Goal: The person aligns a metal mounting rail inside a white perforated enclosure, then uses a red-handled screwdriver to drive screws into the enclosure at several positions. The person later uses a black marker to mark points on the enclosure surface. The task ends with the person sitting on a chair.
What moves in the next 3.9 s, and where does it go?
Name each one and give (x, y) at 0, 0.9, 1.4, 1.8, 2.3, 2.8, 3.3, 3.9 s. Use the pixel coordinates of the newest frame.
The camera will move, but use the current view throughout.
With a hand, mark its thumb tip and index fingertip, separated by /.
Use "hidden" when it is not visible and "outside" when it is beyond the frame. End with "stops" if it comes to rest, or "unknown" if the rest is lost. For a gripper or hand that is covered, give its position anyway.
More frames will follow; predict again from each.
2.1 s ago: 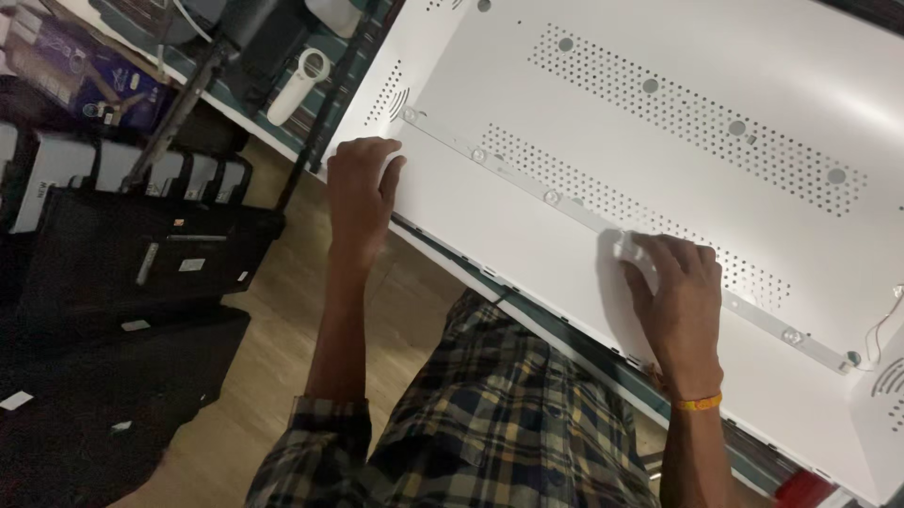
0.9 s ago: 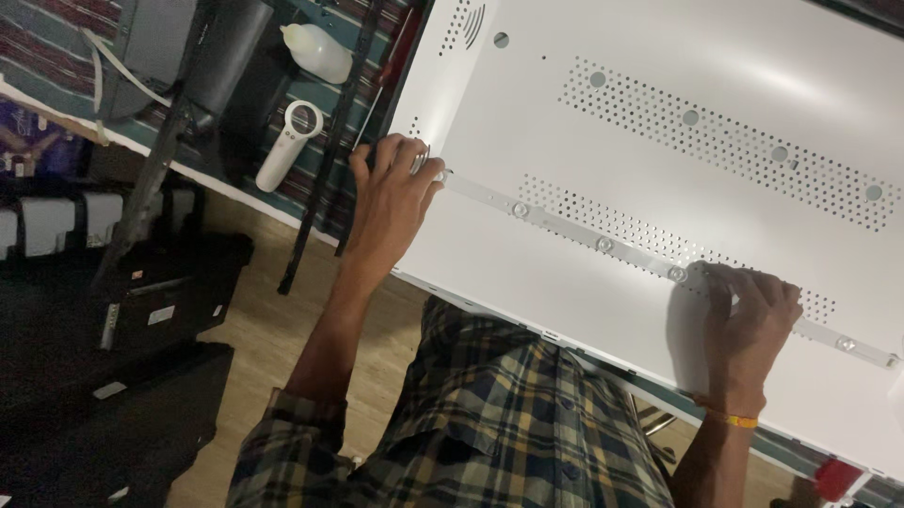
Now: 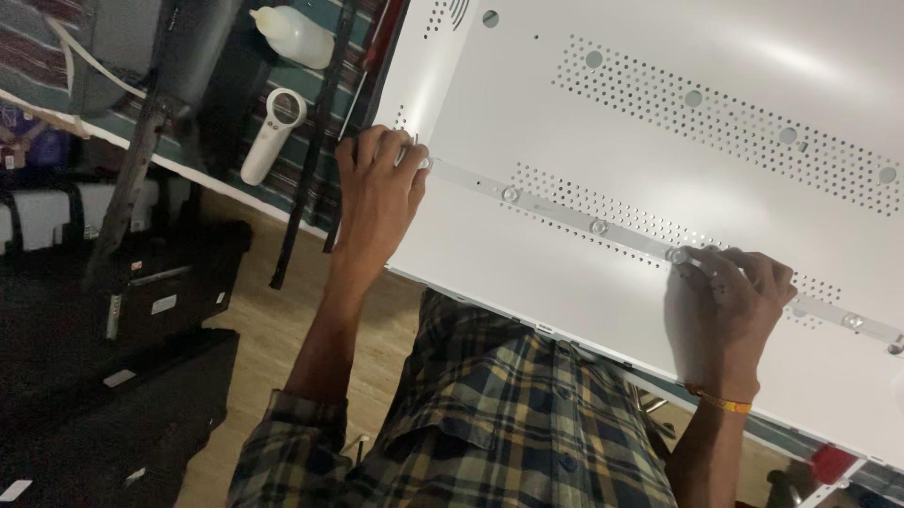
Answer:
long metal LED strip rail: (661, 250) (663, 251) (664, 249) (651, 248) (650, 249) (633, 241) (630, 238) (622, 247)
left hand: (427, 174)/(425, 156) (411, 150)/(371, 82) (413, 152)/(358, 89) (400, 151)/(339, 90) (398, 151)/(333, 101) (361, 160)/(326, 138) (361, 150)/(323, 133) (350, 153)/(333, 143)
right hand: (686, 273)/(689, 264) (688, 269)/(691, 262) (694, 268)/(703, 253) (784, 299)/(808, 284) (853, 330)/(865, 317) (828, 321)/(855, 317) (821, 319)/(846, 314) (824, 327)/(833, 335)

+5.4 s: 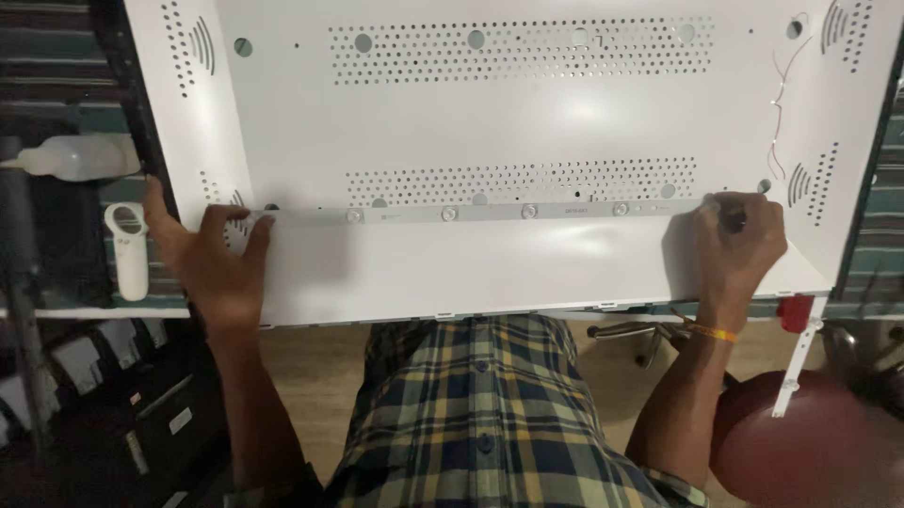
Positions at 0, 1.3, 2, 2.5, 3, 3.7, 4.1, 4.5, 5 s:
long metal LED strip rail: (513, 212) (529, 200) (528, 197) (524, 200) (522, 201) stops
left hand: (276, 220)/(243, 226) (286, 216)/(261, 213) (286, 212)/(259, 212) (276, 218)/(253, 225) (273, 225)/(251, 233) (284, 225)/(260, 230) (285, 220)/(261, 224) (276, 230)/(242, 227) (275, 235)/(242, 233)
right hand: (711, 212)/(717, 210) (725, 202)/(734, 191) (721, 194)/(729, 180) (729, 192)/(736, 187) (717, 193)/(731, 181) (720, 205)/(733, 186) (718, 210)/(735, 188) (776, 206)/(822, 178) (788, 183)/(835, 163)

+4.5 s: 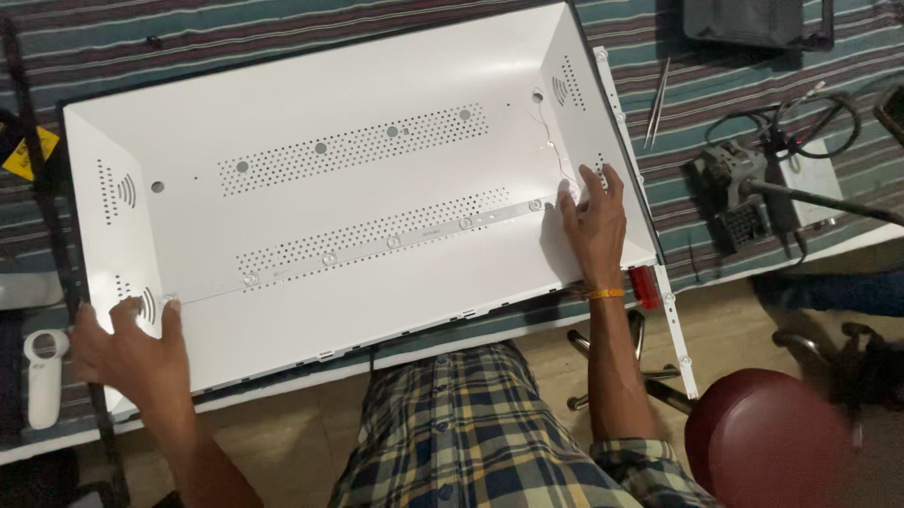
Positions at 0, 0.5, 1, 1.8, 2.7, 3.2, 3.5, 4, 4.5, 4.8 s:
long metal LED strip rail: (381, 246) (382, 246) (385, 246) (366, 217) (361, 189) stops
left hand: (177, 312)/(143, 314) (174, 315)/(143, 318) (201, 304)/(165, 296) (283, 241)/(279, 229) (32, 417)/(28, 413) (86, 366)/(86, 358) (73, 387)/(73, 377) (82, 400)/(85, 390) (130, 393)/(134, 385) (139, 397)/(137, 387)
right hand: (564, 196)/(585, 170) (569, 180)/(591, 159) (508, 227)/(500, 195) (475, 194)/(466, 185) (350, 314)/(328, 307) (188, 451)/(171, 442) (183, 387)/(191, 344) (159, 370)/(145, 350) (208, 378)/(205, 371) (220, 385)/(230, 380)

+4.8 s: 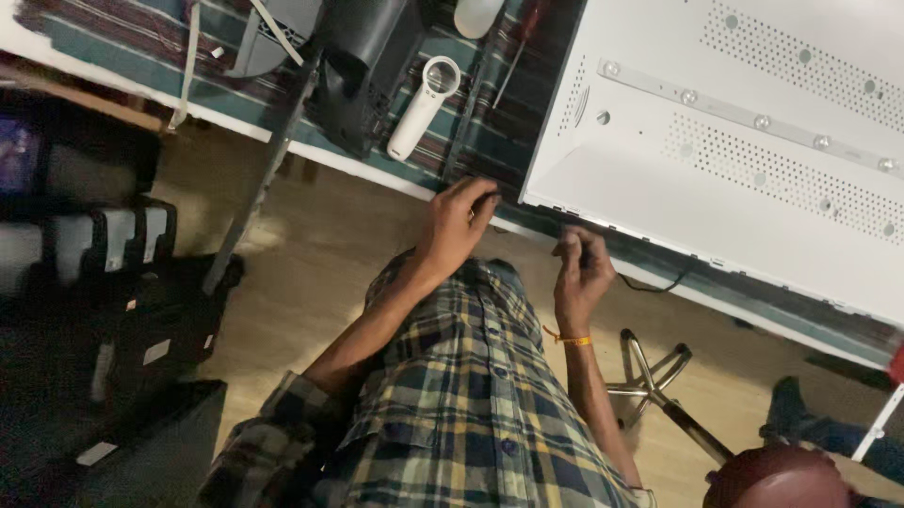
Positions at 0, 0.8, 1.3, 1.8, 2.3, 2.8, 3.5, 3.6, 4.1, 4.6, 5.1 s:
red-handled screwdriver: (524, 40) (524, 40) (524, 40) (524, 40) (524, 40) (524, 40) (542, 18) (546, 14) (753, 107) (798, 193) (782, 167)
left hand: (495, 197)/(496, 186) (449, 340)/(448, 333) (437, 317)/(436, 308) (450, 281)/(451, 273) (467, 241)/(473, 238) (458, 197)/(475, 196) (387, 200)/(424, 184) (400, 208)/(426, 199) (513, 222)/(523, 214) (636, 173)/(644, 176) (664, 148)/(666, 163)
right hand: (570, 234)/(565, 232) (497, 294)/(487, 291) (543, 265)/(544, 253) (463, 128)/(496, 86) (493, 191)/(485, 176) (475, 215)/(477, 207) (498, 36)/(511, 7) (496, 19)/(509, 3) (713, 178)/(744, 131) (776, 206)/(789, 192) (763, 171)/(772, 159)

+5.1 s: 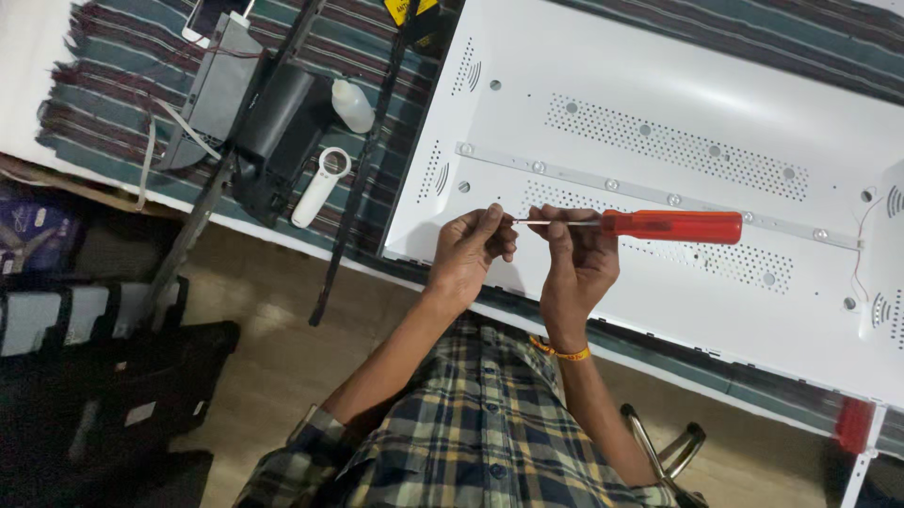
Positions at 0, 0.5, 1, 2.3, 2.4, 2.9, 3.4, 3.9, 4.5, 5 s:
red-handled screwdriver: (630, 223) (606, 211) (566, 181) (538, 176) (537, 179) (528, 198) (525, 189) (591, 191) (556, 176) (537, 173)
small black screw: (514, 220) (508, 211) (507, 206) (509, 208) (507, 209) (518, 205) (529, 202) (540, 198) (507, 226) (499, 206)
left hand: (492, 209)/(506, 223) (489, 193)/(499, 213) (432, 186)/(447, 177) (441, 171)/(461, 168) (443, 171)/(463, 170) (445, 172)/(463, 170) (432, 170)/(450, 169) (444, 178)/(461, 177) (388, 172)/(401, 158) (390, 188)/(383, 226)
right hand: (559, 224)/(568, 214) (534, 209)/(535, 199) (531, 193)/(525, 187) (509, 192)/(509, 180) (506, 192)/(513, 185) (502, 202)/(503, 193) (497, 199)/(509, 196) (548, 190)/(554, 170) (541, 184)/(607, 140) (525, 182)/(568, 146)

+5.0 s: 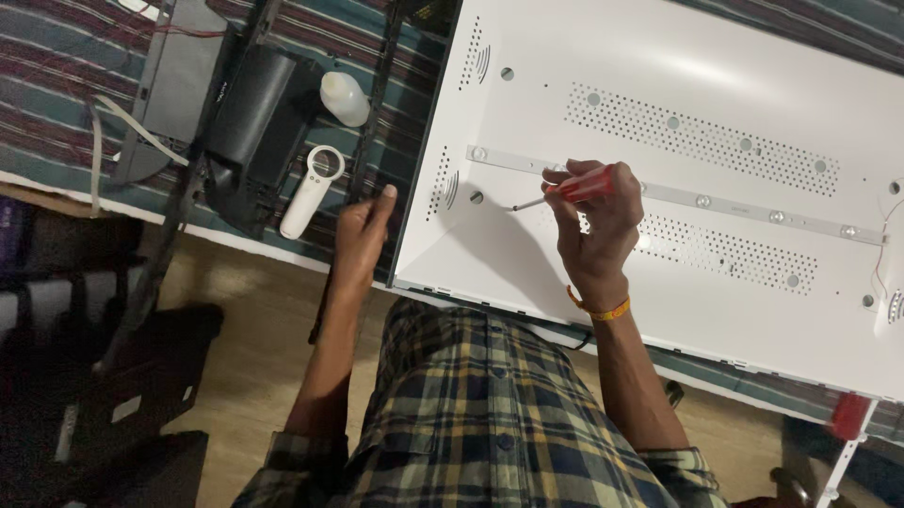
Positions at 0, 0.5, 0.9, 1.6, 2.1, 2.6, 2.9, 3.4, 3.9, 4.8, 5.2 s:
red-handled screwdriver: (572, 189) (561, 188) (557, 187) (559, 185) (563, 188) (563, 186) (688, 201) (786, 329) (861, 348) (881, 350) (882, 345)
small black screw: hidden hidden hidden hidden hidden hidden hidden hidden (695, 284) (740, 296) (762, 295)
left hand: (392, 189)/(385, 232) (418, 205)/(400, 242) (422, 197)/(401, 228) (421, 193)/(402, 232) (420, 192)/(396, 229) (418, 192)/(394, 232) (360, 197)/(375, 189) (573, 225)/(605, 240) (671, 260)/(676, 271) (696, 278)/(704, 277) (687, 263)/(680, 288)
right hand: (553, 193)/(616, 165) (547, 200)/(597, 170) (539, 210)/(552, 162) (534, 199)/(565, 136) (529, 209)/(556, 116) (521, 199)/(589, 118) (684, 211)/(848, 195) (813, 336)/outside (895, 357)/outside outside outside

